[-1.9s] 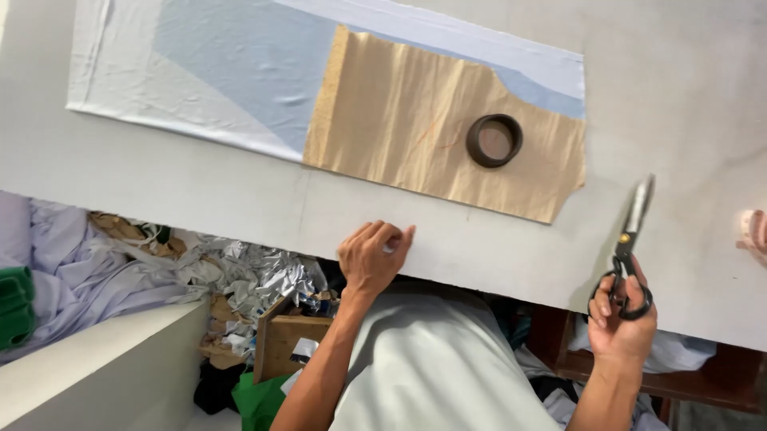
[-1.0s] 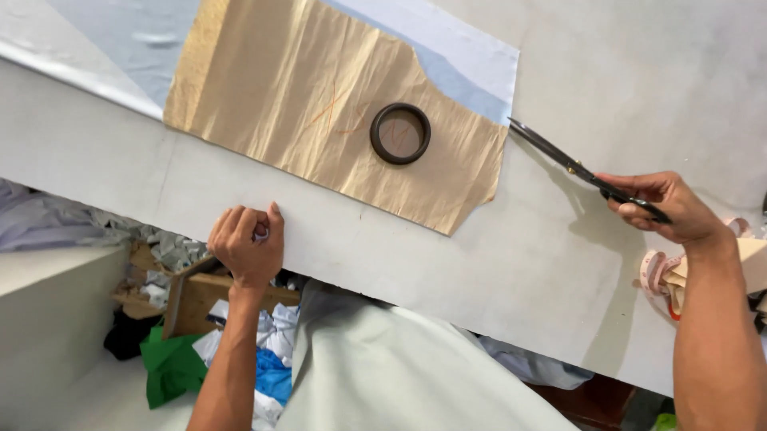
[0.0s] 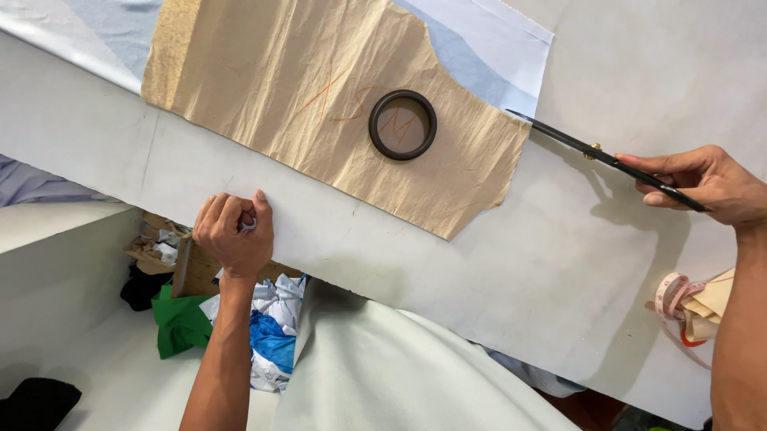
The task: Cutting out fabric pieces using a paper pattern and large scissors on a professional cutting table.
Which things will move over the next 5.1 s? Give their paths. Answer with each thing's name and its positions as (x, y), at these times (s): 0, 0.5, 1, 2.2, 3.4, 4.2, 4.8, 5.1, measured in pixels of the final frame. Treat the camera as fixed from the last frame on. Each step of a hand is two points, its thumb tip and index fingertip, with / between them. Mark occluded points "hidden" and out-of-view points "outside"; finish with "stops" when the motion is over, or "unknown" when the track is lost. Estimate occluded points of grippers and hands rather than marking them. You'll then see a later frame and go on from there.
large black tailor's scissors: (598, 154) (596, 157) (584, 149) (562, 145) (564, 150) (552, 152) (541, 151) (533, 148)
left hand: (254, 191)/(251, 226) (256, 190)/(252, 224) (255, 189)/(251, 224) (256, 188)/(252, 223) (441, 179)/(433, 155) (465, 154)/(456, 110) (464, 127)/(442, 104) (446, 103)/(441, 94)
right hand: (646, 203)/(622, 161) (643, 205)/(621, 165) (632, 198)/(610, 157) (605, 195)/(586, 151) (610, 203)/(590, 153) (592, 208)/(577, 159) (577, 213)/(568, 162) (563, 212)/(557, 162)

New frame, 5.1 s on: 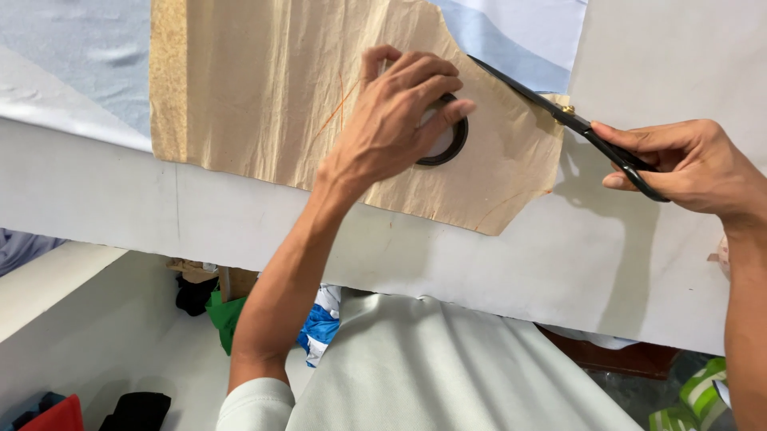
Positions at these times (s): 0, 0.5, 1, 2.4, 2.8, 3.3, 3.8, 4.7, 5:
large black tailor's scissors: (568, 119) (552, 122) (534, 122) (505, 121) (497, 125) (490, 122) (483, 111) (470, 74) (464, 56)
left hand: (474, 107)/(463, 90) (448, 87)/(447, 80) (450, 92)/(443, 75) (450, 90)/(439, 58) (451, 90)/(439, 58) (450, 87)/(438, 57) (451, 88)/(441, 55) (451, 95)/(437, 57) (451, 95)/(437, 57)
right hand: (611, 185)/(598, 131) (586, 192)/(581, 132) (549, 201)/(556, 137) (508, 195)/(517, 141) (487, 198)/(509, 144) (479, 195)/(499, 144) (468, 186)/(491, 132) (457, 155)/(476, 101) (448, 135)/(464, 81)

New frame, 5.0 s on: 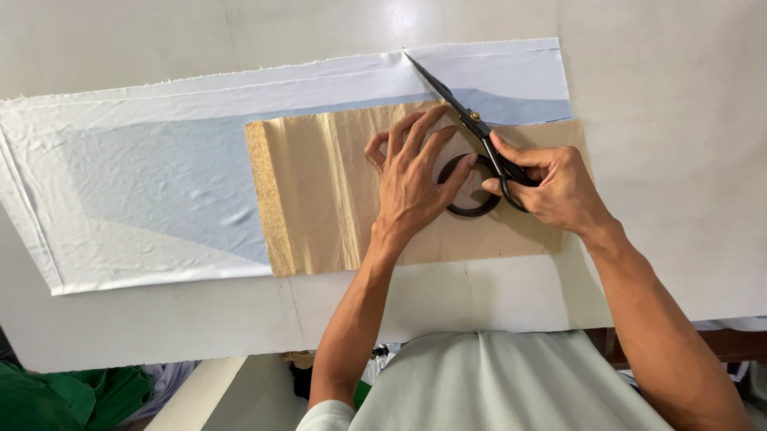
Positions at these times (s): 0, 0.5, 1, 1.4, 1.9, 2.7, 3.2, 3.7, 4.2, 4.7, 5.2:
large black tailor's scissors: (475, 121) (475, 113) (597, 78) (550, 93) (543, 80) (524, 74) (502, 72) (478, 70) (452, 70) (424, 75) (399, 75)
small curved blue-and-white fabric offcut: (506, 84) (506, 84) (615, 54) (604, 68) stops
left hand: (476, 155)/(454, 132) (476, 156)/(455, 134) (305, 254)/(293, 252) (245, 314)/(245, 318) stops
right hand: (485, 183)/(482, 138) (487, 176)/(484, 126) (626, 141)/(628, 87) (624, 118)/(581, 90) (610, 104)/(570, 75) (592, 102)/(552, 66) (571, 97)/(531, 64) (544, 94)/(506, 61) (518, 94)/(478, 63) (485, 97)/(448, 67) (457, 96)/(424, 67)

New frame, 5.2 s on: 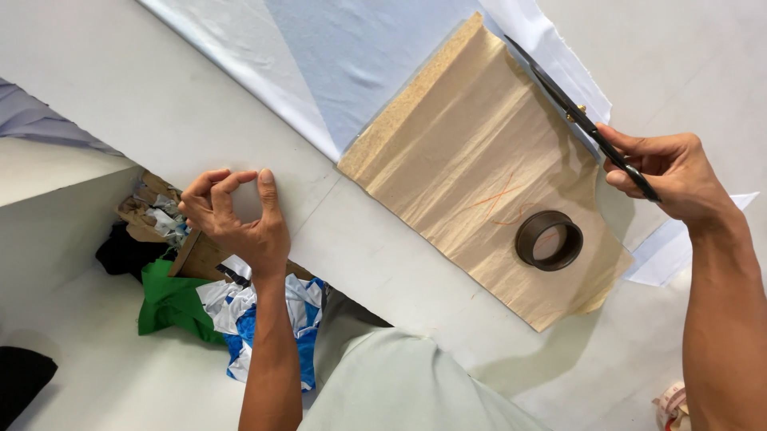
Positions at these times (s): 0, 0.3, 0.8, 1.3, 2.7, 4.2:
large black tailor's scissors: (580, 117) (578, 113) (566, 95) (552, 75) (519, 34) outside
right hand: (608, 178)/(600, 132) (606, 177)/(596, 129) (593, 162)/(585, 112) (581, 143)/(572, 91) (549, 104)/(539, 51) (503, 52)/outside

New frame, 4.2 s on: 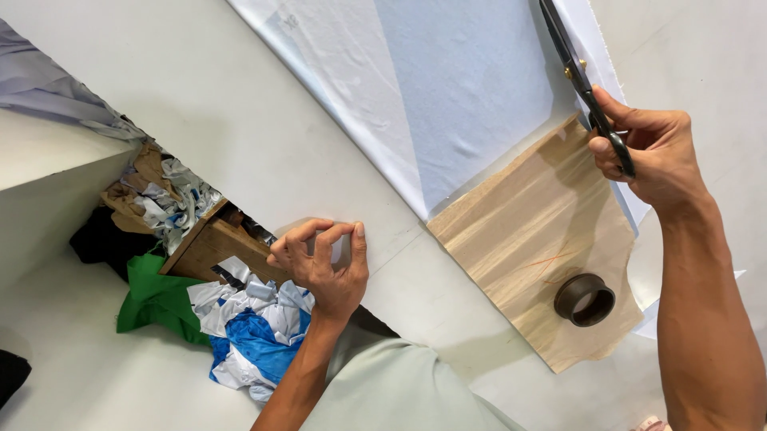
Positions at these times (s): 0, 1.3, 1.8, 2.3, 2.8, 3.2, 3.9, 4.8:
large black tailor's scissors: (578, 75) (561, 11) outside outside (618, 101) (626, 314) (421, 302) (239, 189)
left hand: (354, 222)/(353, 231) (356, 222)/(354, 230) (356, 223)/(354, 231) (357, 222)/(354, 229) (357, 227)/(354, 237) (361, 235)/(355, 239) (319, 307)/(329, 281) outside
right hand: (590, 144)/(590, 94) (582, 87)/(575, 37) (573, 58)/(566, 8) (567, 36)/outside (612, 183)/(629, 124) outside/(578, 287) (372, 409)/(406, 273) (162, 251)/(242, 215)

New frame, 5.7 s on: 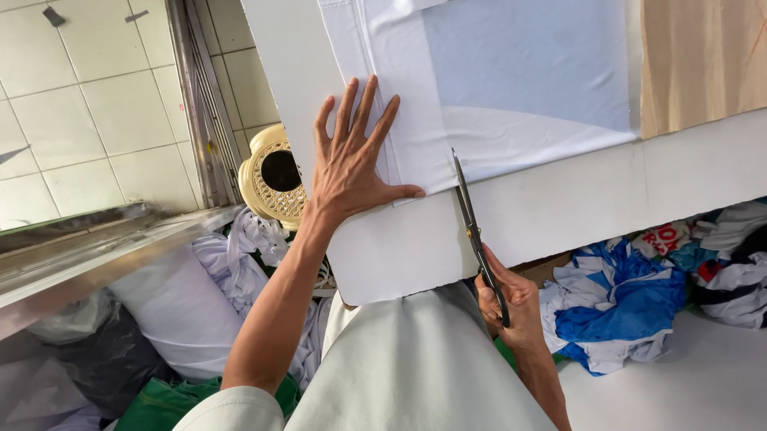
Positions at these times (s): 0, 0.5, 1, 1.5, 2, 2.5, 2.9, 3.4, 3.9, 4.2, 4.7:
large black tailor's scissors: (473, 233) (468, 216) (464, 193) (461, 173) (455, 154) (454, 142) (453, 121) (448, 103) (445, 87) (442, 81) (441, 75)
right hand: (477, 292)/(484, 246) (474, 270)/(479, 226) (467, 255)/(474, 207) (468, 228)/(471, 187) (465, 209)/(467, 170) (466, 195)/(466, 157) (468, 166)/(463, 136) (465, 147)/(459, 118) (462, 130)/(456, 103) (452, 132)/(454, 96) (449, 124)/(455, 92)

